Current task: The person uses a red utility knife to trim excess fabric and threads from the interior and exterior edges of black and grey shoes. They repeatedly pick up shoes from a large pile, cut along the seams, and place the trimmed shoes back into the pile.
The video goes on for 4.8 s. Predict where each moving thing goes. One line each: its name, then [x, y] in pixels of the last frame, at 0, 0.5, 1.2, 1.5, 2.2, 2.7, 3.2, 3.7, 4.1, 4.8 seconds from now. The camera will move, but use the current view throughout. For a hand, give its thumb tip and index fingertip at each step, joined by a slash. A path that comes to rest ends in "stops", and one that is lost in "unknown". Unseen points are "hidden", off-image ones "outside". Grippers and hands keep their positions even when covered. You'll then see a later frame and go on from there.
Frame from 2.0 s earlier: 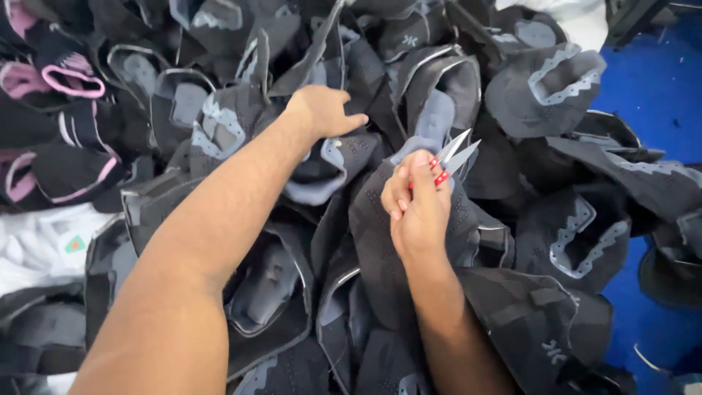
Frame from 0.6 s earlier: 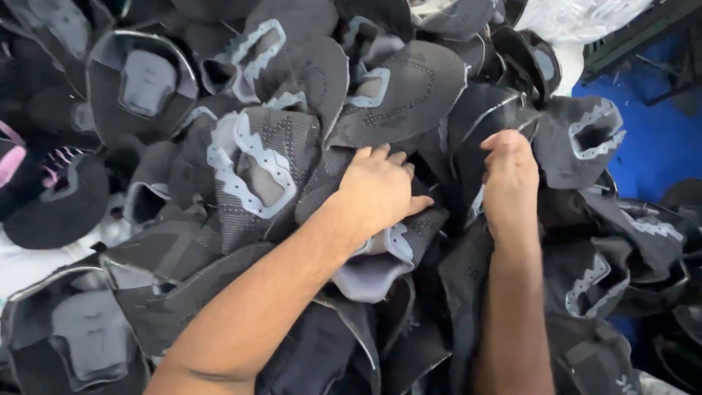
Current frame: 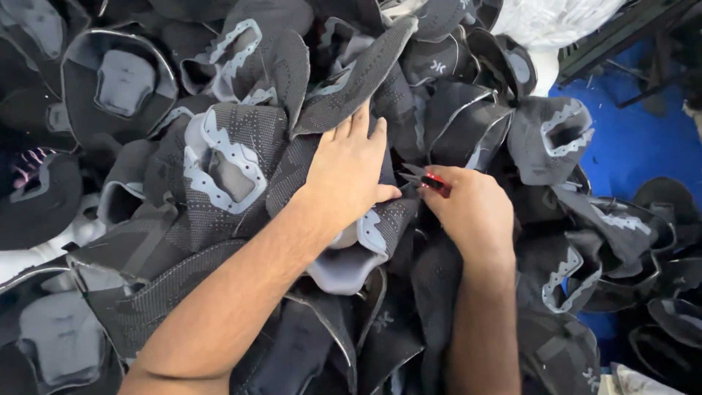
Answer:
red-handled thread snips: [426, 180] [452, 134] [448, 147] [447, 153] [452, 166] [462, 184] [474, 204] [488, 227] [515, 179] [447, 179]
black and grey shoe upper: [346, 214] [359, 192] [346, 158] [269, 93] [361, 158] [388, 195] [289, 147] [447, 131] [439, 136] [394, 128]
black and grey shoe upper: [353, 77] [361, 61] [377, 84] [386, 97] stops
left hand: [394, 200]/[378, 119] [368, 181]/[386, 138] [387, 140]/[399, 117] [379, 132]/[393, 110] [279, 160]/[296, 145] [283, 128]/[306, 109] [287, 114]/[315, 92] [369, 143]/[354, 100] [377, 138]/[396, 123] [373, 133]/[385, 127]
right hand: [420, 189]/[431, 171] [453, 152]/[453, 160] [475, 149]/[461, 155] [436, 163]/[448, 153] [432, 163]/[448, 149] [453, 151]/[442, 137] [489, 156]/[484, 161] [430, 208]/[451, 180] [478, 170]/[474, 152] [433, 184]/[445, 186]

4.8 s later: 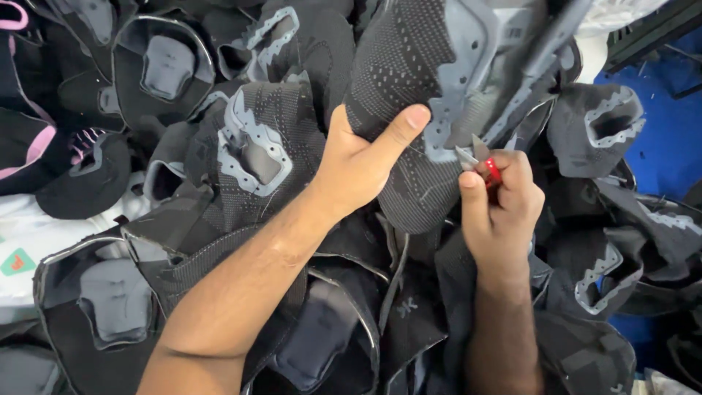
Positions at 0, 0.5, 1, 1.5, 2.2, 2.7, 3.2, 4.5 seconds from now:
red-handled thread snips: [484, 163] [466, 172] [477, 163] [489, 169] [506, 206] [539, 203] [567, 200] [532, 198]
black and grey shoe upper: [455, 99] [430, 99] [426, 124] [444, 133] [510, 139] [453, 132] [460, 158] [459, 148]
left hand: [415, 112]/[426, 106] [420, 122]/[425, 121] [430, 132]/[434, 138] [432, 177]/[438, 142] [471, 190]/[473, 183] [405, 114]/[412, 127] [395, 126]/[427, 117] [427, 195]/[434, 179]
right hand: [469, 168]/[481, 170] [450, 175]/[468, 177] [458, 166]/[475, 180] [490, 180]/[485, 186] [481, 181]/[511, 180] [470, 182]/[476, 197] [555, 184]/[534, 181] [510, 206]/[517, 202]

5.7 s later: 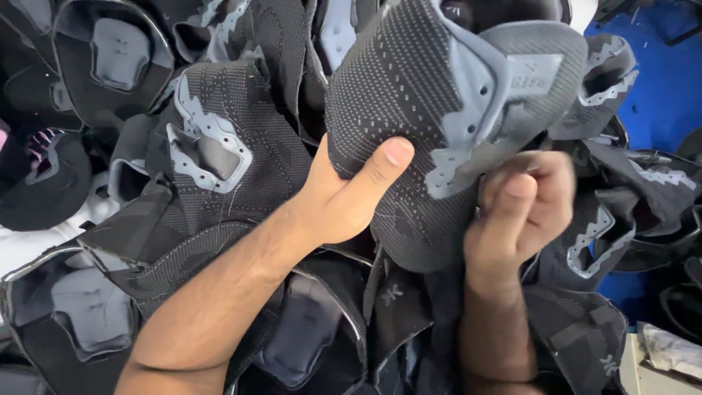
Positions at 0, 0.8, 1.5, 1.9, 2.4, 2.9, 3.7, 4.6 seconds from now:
red-handled thread snips: hidden [526, 170] [581, 154] [621, 193] [563, 198] [454, 247] [477, 131] [484, 126]
black and grey shoe upper: [444, 121] [427, 121] [462, 103] [510, 94] [506, 132] [470, 122] [426, 61] [445, 62]
left hand: [401, 149]/[426, 136] [379, 125]/[402, 106] [409, 138]/[425, 117] [425, 121]/[410, 48] [453, 166]/[470, 124] [426, 131]/[431, 81] [391, 63]/[395, 52] [407, 88]/[414, 102]
right hand: [516, 180]/[503, 179] [509, 178]/[520, 179] [560, 139]/[543, 124] [552, 143]/[568, 176] [487, 164]/[519, 198] [394, 245]/[453, 240] [459, 141]/[477, 130] [455, 129]/[479, 147]

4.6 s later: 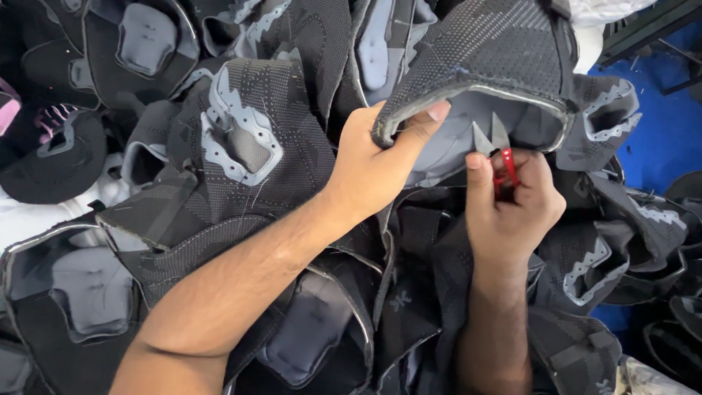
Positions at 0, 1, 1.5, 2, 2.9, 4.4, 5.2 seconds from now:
red-handled thread snips: [499, 154] [496, 157] [497, 158] [496, 168] [496, 171] [486, 167] [481, 163]
black and grey shoe upper: [477, 93] [453, 98] [475, 94] [502, 107] [503, 117] [498, 97] [487, 97]
left hand: [442, 112]/[441, 125] [413, 96]/[426, 98] [432, 118]/[440, 109] [447, 151]/[458, 134] [448, 150]/[456, 130] [448, 132]/[452, 129] [439, 124]/[445, 123]
right hand: [473, 154]/[492, 172] [480, 160]/[491, 180] [475, 160]/[489, 175] [471, 165]/[491, 171] [476, 166]/[483, 179] [460, 167]/[480, 182] [460, 162]/[479, 184]

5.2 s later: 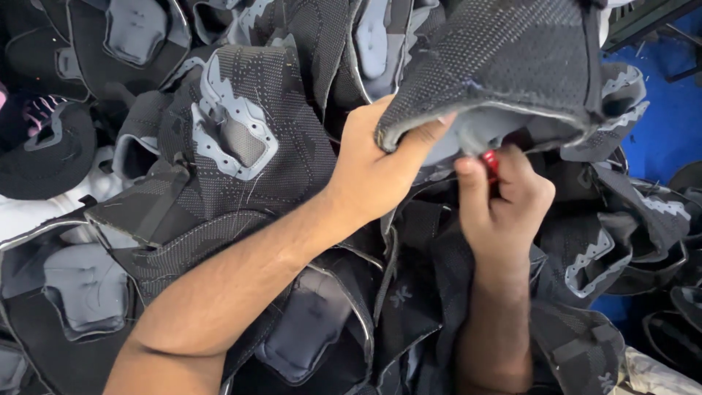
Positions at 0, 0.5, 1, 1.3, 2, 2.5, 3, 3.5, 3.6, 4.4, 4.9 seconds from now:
red-handled thread snips: [485, 157] [508, 206] [473, 188] [472, 177] [469, 152] [468, 152] [470, 154] [575, 170] [561, 207] [524, 203] [572, 163]
black and grey shoe upper: [494, 88] [465, 90] [446, 80] [415, 64] [447, 78] [404, 72] [447, 83] [442, 78] [444, 77] [376, 54] [454, 94]
left hand: [443, 116]/[448, 115] [420, 88]/[437, 79] [391, 73]/[399, 47] [403, 83]/[401, 49] [422, 97]/[404, 60] [397, 88]/[402, 70] [429, 120]/[440, 120] [422, 114]/[424, 90] [433, 120]/[428, 92] [374, 73]/[374, 44] [387, 85]/[424, 69]
right hand: [463, 155]/[482, 179] [475, 168]/[494, 152] [446, 165]/[457, 151] [465, 179]/[478, 179] [449, 155]/[478, 155] [458, 155]/[478, 165] [451, 162]/[471, 168] [577, 183]/[546, 163] [525, 179]/[546, 145] [486, 190]/[449, 180] [535, 149]/[530, 144]

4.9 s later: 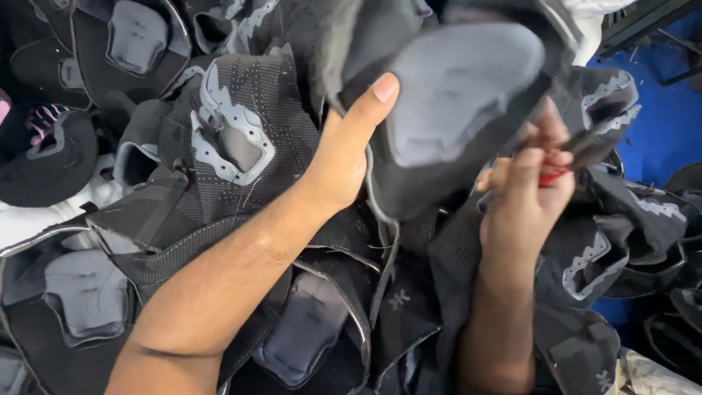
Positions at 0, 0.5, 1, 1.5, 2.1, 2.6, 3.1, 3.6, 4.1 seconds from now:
red-handled thread snips: [570, 161] [565, 168] [564, 169] [629, 213] [549, 164] [566, 177] [598, 175] [512, 154] [507, 152]
black and grey shoe upper: [450, 93] [477, 130] [467, 134] [454, 134] [446, 114] [438, 113] [408, 84] [439, 97] [428, 99]
left hand: [382, 85]/[421, 69] [402, 150]/[447, 189] [394, 132]/[460, 160] [370, 91]/[460, 98] [322, 72]/[440, 67] [470, 239]/[494, 150] [323, 46]/[395, 58] [372, 79]/[429, 88] [358, 74]/[421, 62]
right hand: [533, 148]/[528, 143] [513, 154]/[512, 156] [520, 152]/[515, 133] [593, 167]/[579, 173] [507, 143]/[522, 101] [536, 169]/[560, 117] [604, 173]/[546, 164] [489, 155]/[497, 161] [489, 155]/[496, 163]

